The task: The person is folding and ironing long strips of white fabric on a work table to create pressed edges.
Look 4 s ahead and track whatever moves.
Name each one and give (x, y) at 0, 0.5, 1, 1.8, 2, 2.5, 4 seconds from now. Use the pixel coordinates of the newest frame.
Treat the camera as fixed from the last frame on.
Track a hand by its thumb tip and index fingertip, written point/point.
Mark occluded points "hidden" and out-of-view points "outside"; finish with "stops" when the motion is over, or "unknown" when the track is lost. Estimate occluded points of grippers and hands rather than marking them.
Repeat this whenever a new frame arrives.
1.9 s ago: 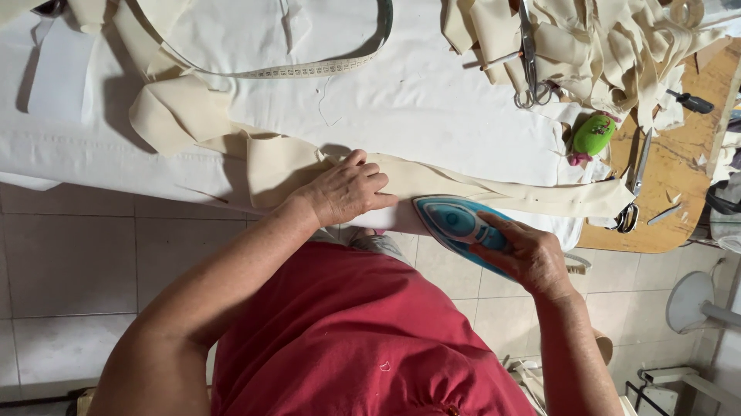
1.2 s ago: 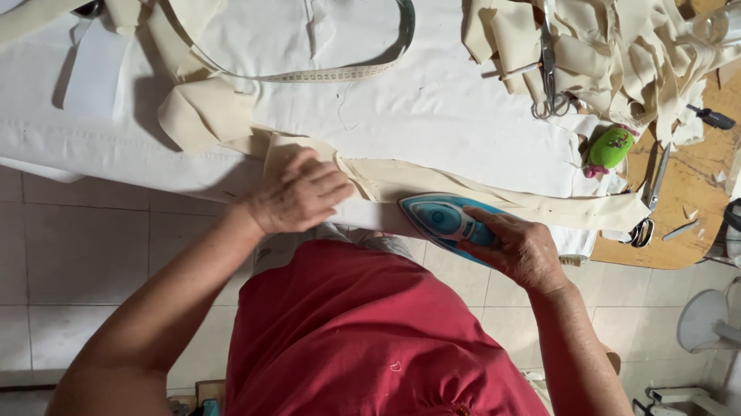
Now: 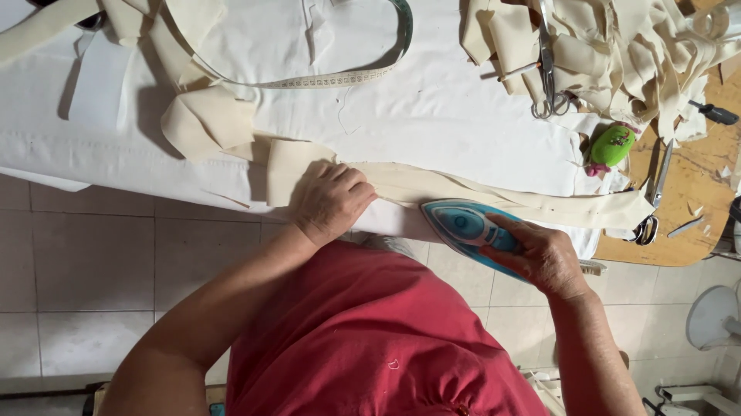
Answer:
blue and white steam iron: (472, 231) (444, 223) (431, 212) (429, 213) (430, 213) (429, 215) (417, 222)
long cream fabric strip: (370, 178) (366, 176) (361, 173) (320, 168) (321, 166) (316, 166) (313, 170)
left hand: (377, 186)/(361, 195) (372, 184)/(361, 195) (364, 189)/(365, 186) (220, 151)/(189, 96) (177, 122)/(161, 129) (306, 199)/(319, 188) (307, 183)/(298, 190)
right hand: (486, 254)/(490, 217) (454, 246)/(455, 209) (441, 235)/(440, 197) (442, 234)/(441, 197) (442, 234)/(446, 195) (443, 236)/(442, 198) (426, 234)/(425, 195)

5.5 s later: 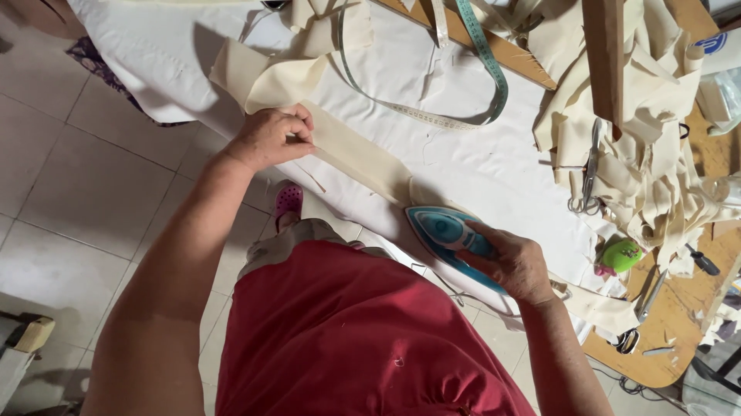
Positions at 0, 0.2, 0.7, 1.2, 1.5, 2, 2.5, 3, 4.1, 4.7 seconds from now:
blue and white steam iron: (454, 238) (446, 235) (432, 222) (419, 216) (406, 210) (392, 204) (373, 195) (358, 181) (326, 152) (307, 140)
long cream fabric strip: (376, 168) (374, 165) (367, 159) (361, 159) (360, 154) (358, 152) (355, 149) (352, 142) (332, 119) (332, 111)
left hand: (311, 151)/(305, 147) (310, 150)/(305, 147) (309, 154)/(306, 149) (310, 152)/(302, 149) (309, 151)/(300, 150) (305, 147)/(295, 151) (300, 145)/(290, 145) (266, 147)/(278, 133) (279, 106)/(257, 100) (271, 93)/(251, 91)
right hand: (463, 259)/(470, 224) (454, 255)/(462, 220) (441, 241)/(450, 207) (430, 234)/(439, 199) (415, 230)/(425, 195) (403, 225)/(413, 190) (387, 220)/(399, 185) (374, 215)/(388, 180) (349, 203)/(364, 166) (325, 195)/(348, 162)

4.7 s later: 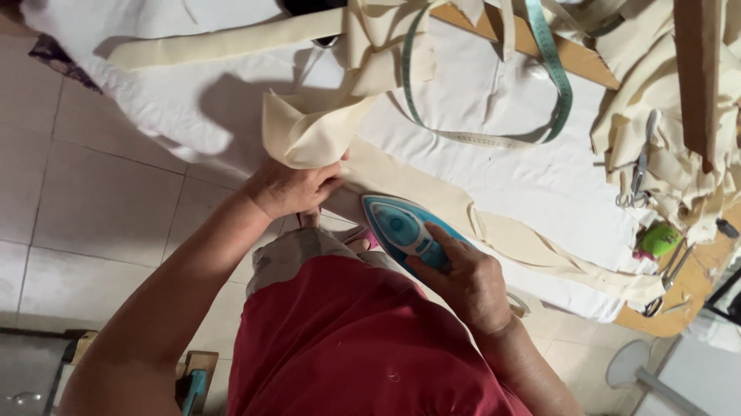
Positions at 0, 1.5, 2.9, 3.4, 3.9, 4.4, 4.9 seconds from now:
blue and white steam iron: (409, 233) (627, 412) (704, 229) (664, 252) stops
long cream fabric strip: (423, 188) (533, 244) (522, 229) (535, 246) (528, 243) (537, 258) (517, 264)
left hand: (353, 173)/(331, 173) (648, 318)/(644, 310) (486, 209)/(509, 186) (485, 265)/(487, 241) (503, 248)/(504, 236) (375, 208)/(377, 188) (352, 197)/(370, 189)
right hand: (413, 264)/(431, 226) outside/(649, 408) (700, 261)/(719, 267) (650, 277)/(682, 278) (543, 254)/(548, 251) (601, 277)/(608, 279) (578, 275)/(582, 276)

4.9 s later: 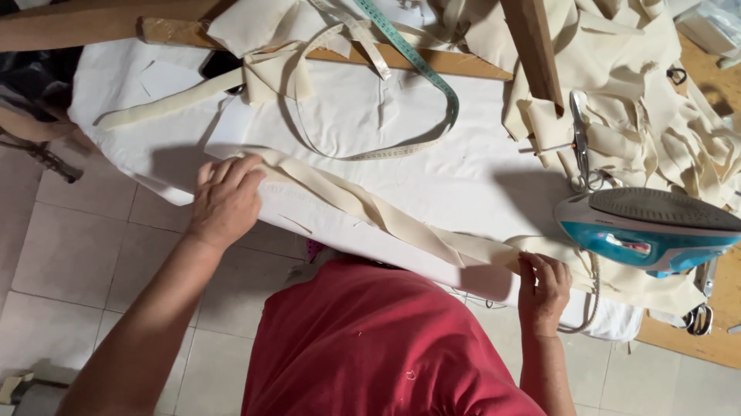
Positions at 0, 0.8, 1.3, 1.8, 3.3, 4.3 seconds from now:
long cream fabric strip: (428, 239) (427, 177) (403, 236) (402, 171) (414, 222) (455, 228)
left hand: (249, 185)/(261, 176) (199, 164)/(206, 128) (245, 173)/(231, 165) (169, 122)/(178, 120) (173, 154)/(161, 160) (445, 245)/(439, 244)
right hand: (525, 256)/(526, 255) (533, 257)/(535, 254) (523, 250)/(526, 250) (523, 245)/(529, 245) (539, 273)/(537, 251) (495, 257)/(497, 254)

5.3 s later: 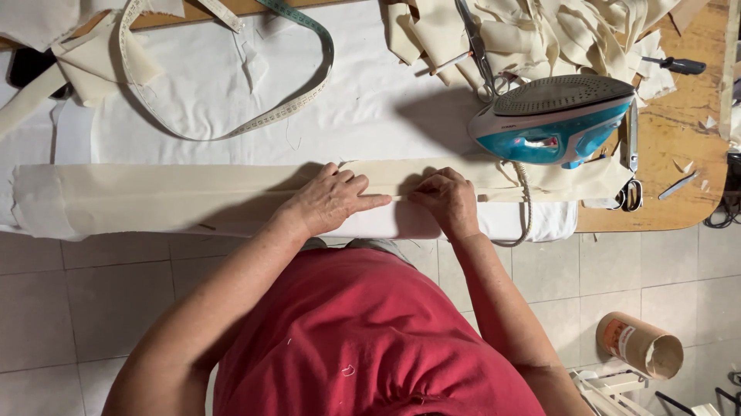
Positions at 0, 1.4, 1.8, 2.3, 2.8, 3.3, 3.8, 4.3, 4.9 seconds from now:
blue and white steam iron: (551, 120) (451, 232) (430, 224) (417, 217) (414, 217) (407, 218) (400, 214) (384, 216) (378, 214)
long cream fabric strip: (376, 181) (372, 182) (364, 181) (333, 186) (317, 191) (316, 189) (314, 189) (314, 187) (303, 190)
left hand: (354, 196)/(385, 200) (361, 201)/(386, 202) (355, 203)/(350, 188) (323, 224)/(321, 201) (293, 216)/(295, 212) (307, 205)/(296, 205) (303, 201)/(293, 208) (304, 202)/(292, 207) (226, 191)/(223, 175)
right hand: (412, 196)/(420, 190) (443, 237)/(460, 208) (430, 238)/(438, 203) (415, 233)/(421, 199) (412, 232)/(416, 197) (407, 232)/(404, 199) (400, 230)/(399, 196) (383, 232)/(382, 198) (377, 229)/(378, 196)

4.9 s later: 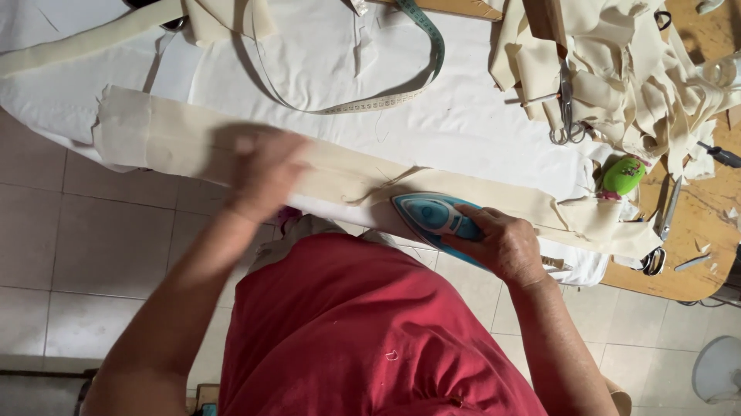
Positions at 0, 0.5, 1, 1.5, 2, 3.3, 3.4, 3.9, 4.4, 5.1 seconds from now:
blue and white steam iron: (442, 222) (440, 224) (457, 243) (446, 245) (444, 248) (416, 231) (414, 230) (405, 229) (398, 225) (385, 221)
long cream fabric strip: (382, 181) (379, 179) (378, 183) (372, 180) (369, 177) (365, 175) (365, 176) (369, 175) (368, 172) (352, 172)
left hand: (308, 163)/(311, 147) (218, 129)/(205, 126) (344, 207)/(338, 198) (346, 190)/(337, 192) (344, 189)/(340, 197) (321, 197)/(312, 194) (320, 188)/(312, 194) (327, 183)/(319, 181) (326, 182)/(318, 180) (271, 191)/(264, 181)
right hand: (449, 237)/(458, 206) (444, 239)/(458, 206) (454, 256)/(473, 227) (443, 256)/(464, 231) (443, 258)/(466, 230) (418, 242)/(431, 208) (417, 242)/(430, 208) (411, 248)/(415, 211) (406, 244)/(412, 209) (386, 239)/(398, 204)

